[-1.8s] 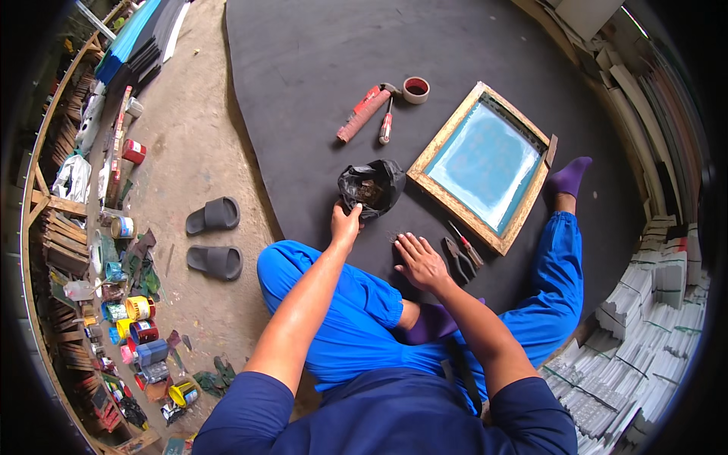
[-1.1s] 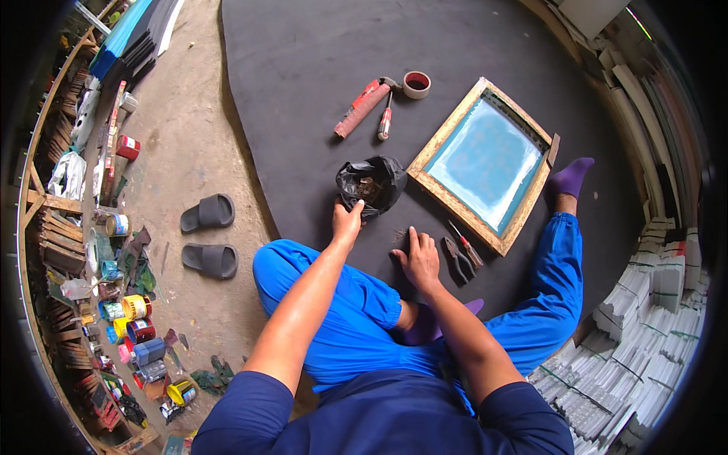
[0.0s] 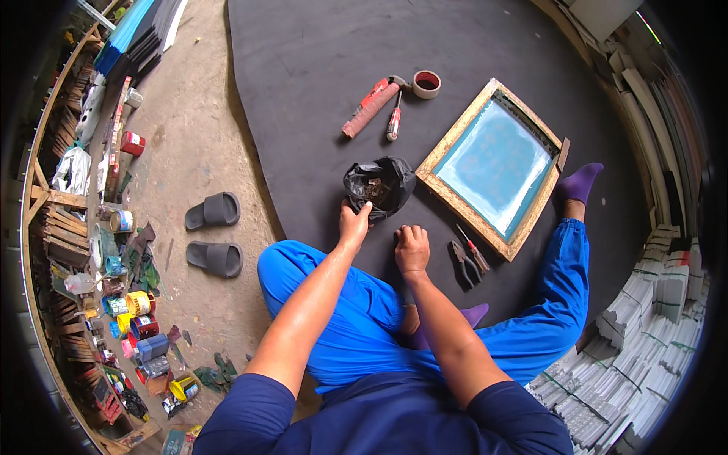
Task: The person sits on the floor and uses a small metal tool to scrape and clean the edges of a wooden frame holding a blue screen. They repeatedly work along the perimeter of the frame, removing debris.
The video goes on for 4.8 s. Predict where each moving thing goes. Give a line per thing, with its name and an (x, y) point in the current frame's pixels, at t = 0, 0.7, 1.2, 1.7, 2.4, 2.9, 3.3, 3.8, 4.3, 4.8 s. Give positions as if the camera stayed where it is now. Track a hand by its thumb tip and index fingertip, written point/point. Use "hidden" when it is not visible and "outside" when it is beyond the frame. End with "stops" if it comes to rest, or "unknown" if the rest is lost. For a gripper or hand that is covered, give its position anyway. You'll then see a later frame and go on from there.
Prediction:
right hand: (398, 232)/(403, 231) (412, 201)/(412, 206) (385, 186)/(385, 181) (412, 237)/(414, 218) (407, 234)/(406, 228) (406, 233)/(410, 230) (406, 228)/(411, 229) (420, 223)/(423, 221) (413, 234)/(412, 232) (409, 232)/(413, 231)

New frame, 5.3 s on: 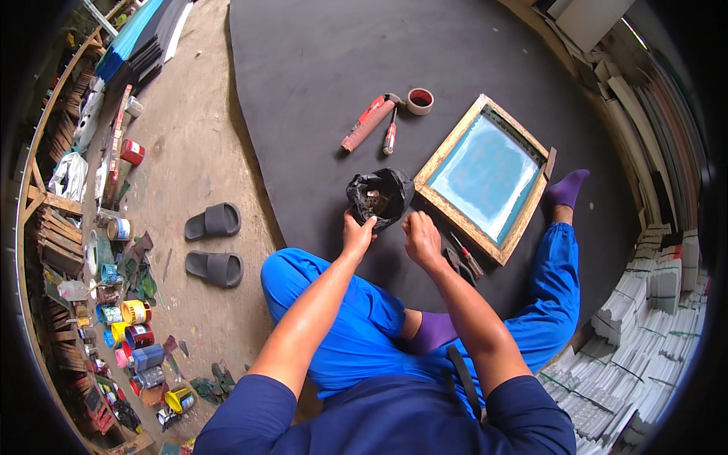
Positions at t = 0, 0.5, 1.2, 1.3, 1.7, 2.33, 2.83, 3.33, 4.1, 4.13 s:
black plastic bag: (379, 198) (377, 195) (349, 175) stops
wooden frame with blue screen: (483, 177) (483, 177) (483, 177) (483, 177) (486, 175) (481, 179) (457, 208) (454, 217) stops
black-handled pliers: (461, 266) (458, 262) (455, 257) (454, 257) (454, 264) (463, 261) (454, 240) (451, 231) (441, 230) (440, 228)
small red-handled metal blade: (468, 255) (468, 255) (460, 244) (456, 247) (461, 258) (468, 261) (458, 241) (455, 232) (447, 231) (445, 231)
left hand: (373, 216)/(357, 207) (376, 220)/(362, 206) (324, 189)/(320, 194) (326, 197)/(326, 206) (438, 231)/(451, 211) (429, 234)/(448, 226) (403, 255)/(414, 245) (409, 249)/(403, 226) (405, 241)/(377, 216) (405, 242)/(377, 217)
right hand: (404, 224)/(409, 223) (382, 204)/(384, 197) (456, 251)/(464, 245) (455, 251)/(461, 249) (441, 273)/(459, 266) (457, 269)/(468, 257) (450, 247)/(463, 244) (447, 239)/(463, 234) (439, 240)/(453, 236) (438, 241)/(452, 237)

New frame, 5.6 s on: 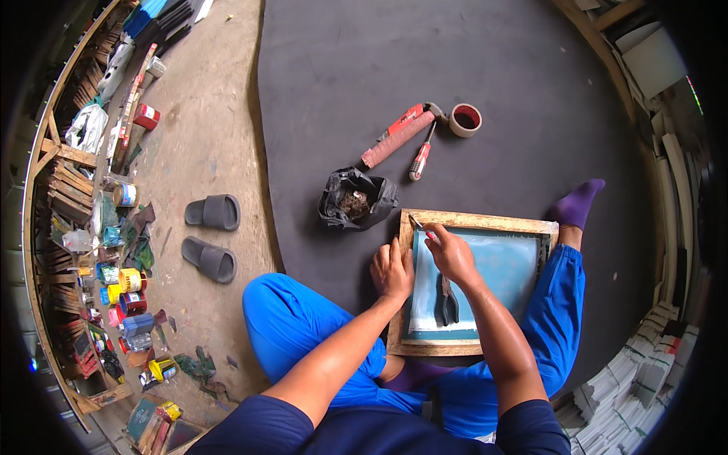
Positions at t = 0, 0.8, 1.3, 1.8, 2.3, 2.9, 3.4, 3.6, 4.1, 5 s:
right hand: (429, 238)/(429, 231) (431, 232)/(424, 221) (431, 231)/(421, 218) (430, 239)/(433, 228) (433, 237)/(424, 225) stops

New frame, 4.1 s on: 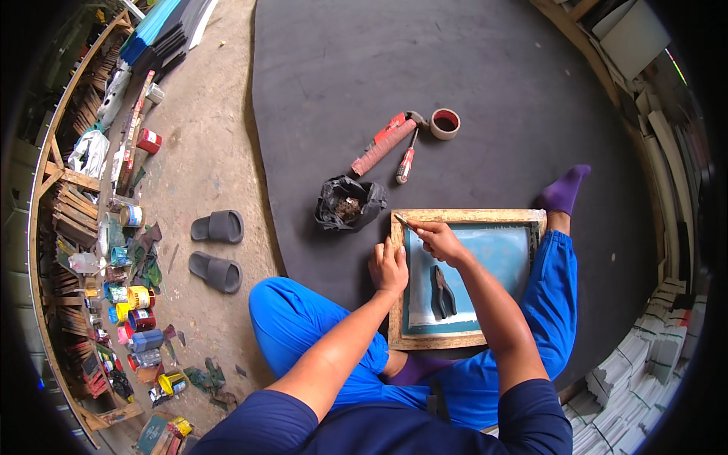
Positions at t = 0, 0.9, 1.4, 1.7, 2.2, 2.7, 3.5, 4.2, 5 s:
small red-handled metal blade: (409, 225) (410, 225) (402, 222) (403, 222) (404, 223) (411, 230) (415, 228) (419, 236) (416, 234)
left hand: (403, 249)/(390, 237) (402, 249)/(392, 236) (400, 259)/(400, 244) (403, 263)/(401, 247) (399, 261)/(400, 246) (404, 265)/(399, 239) (414, 258)/(390, 238) stops
right hand: (420, 231)/(410, 225) (412, 237)/(412, 223) (393, 240)/(405, 224) (393, 234)/(404, 221) (397, 238)/(407, 223) (410, 236)/(412, 223) (429, 242)/(421, 229) stops

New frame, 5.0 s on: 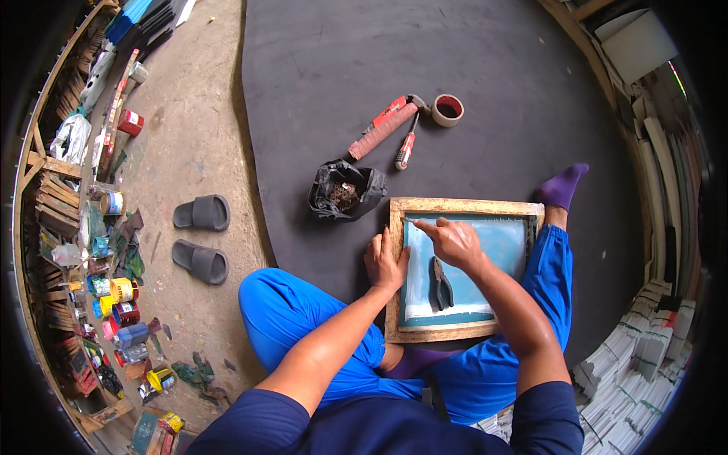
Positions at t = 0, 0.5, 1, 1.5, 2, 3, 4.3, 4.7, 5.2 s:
small red-handled metal blade: (414, 223) (415, 220) (410, 221) (416, 209) (408, 209) (412, 211) (404, 215) (405, 215) (400, 211)
left hand: (410, 248)/(385, 228) (407, 247)/(385, 226) (405, 248)/(384, 227) (407, 246)/(384, 226) (407, 246)/(384, 226) (406, 246)/(384, 225) (390, 215)/(389, 193) (395, 211)/(402, 194) (388, 214)/(401, 196)
right hand: (432, 233)/(419, 222) (428, 227)/(415, 218) (424, 228)/(416, 219) (429, 218)/(421, 208) (425, 223)/(414, 211) (422, 220)/(416, 209) (403, 232)/(407, 216) (397, 231)/(408, 217) (388, 227)/(404, 214)

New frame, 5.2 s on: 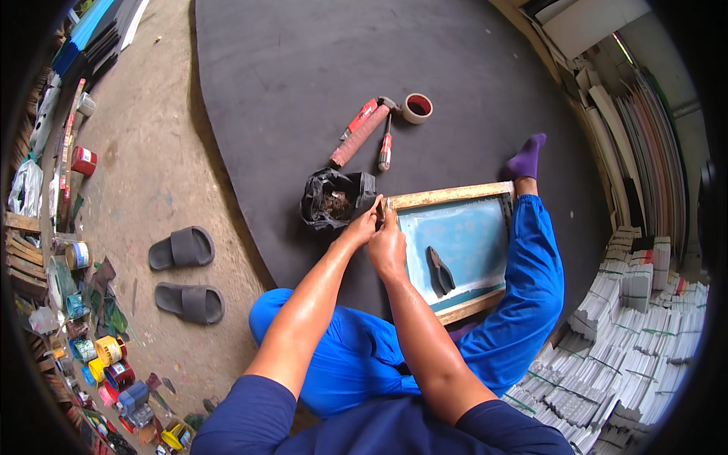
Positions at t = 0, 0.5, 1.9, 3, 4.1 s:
small red-handled metal blade: (387, 210) (389, 210) (400, 213) (394, 212) (402, 216)
right hand: (380, 227)/(390, 212) (382, 228)/(389, 216) (400, 227)/(402, 211) (391, 229)/(395, 214) (408, 217)/(399, 207)

